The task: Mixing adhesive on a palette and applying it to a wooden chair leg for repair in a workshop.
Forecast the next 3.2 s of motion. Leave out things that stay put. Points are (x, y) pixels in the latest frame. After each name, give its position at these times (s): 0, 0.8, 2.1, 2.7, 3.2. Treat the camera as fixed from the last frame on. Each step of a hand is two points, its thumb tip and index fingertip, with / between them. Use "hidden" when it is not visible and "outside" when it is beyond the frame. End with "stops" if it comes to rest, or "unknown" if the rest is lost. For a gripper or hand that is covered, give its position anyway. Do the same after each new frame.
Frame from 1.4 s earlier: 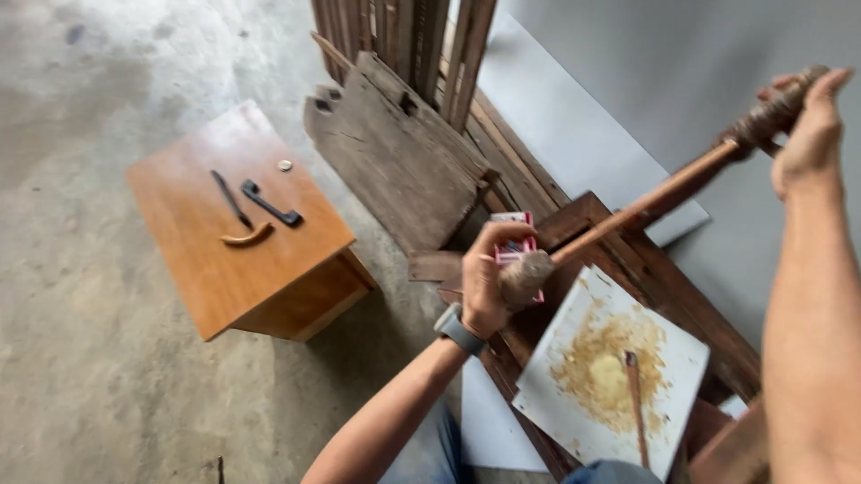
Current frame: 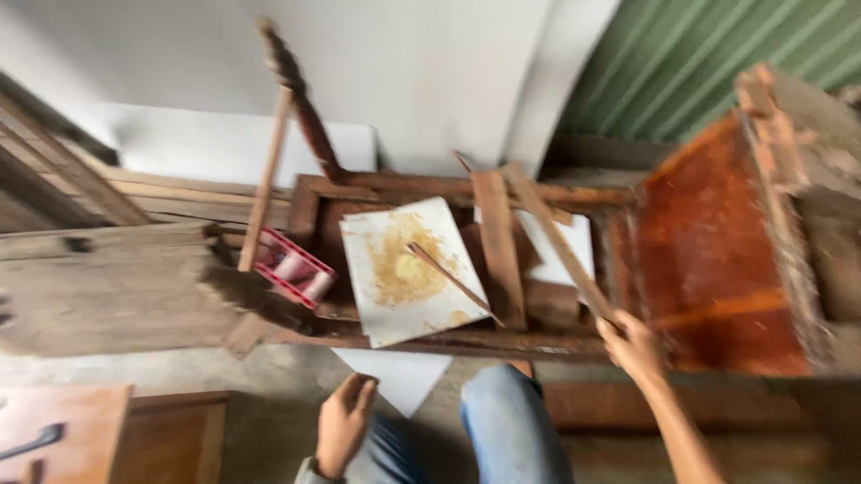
long narrow wooden slat: (570, 261) (266, 381) (200, 187) (38, 337) (51, 464)
left hand: (373, 384)/(377, 387) outside (202, 223)/(197, 226) (46, 430)/(18, 443) outside
right hand: (600, 323)/(598, 328) (408, 422)/(394, 381) (364, 400)/(355, 383) (407, 313)/(407, 256) (378, 341)/(369, 305)

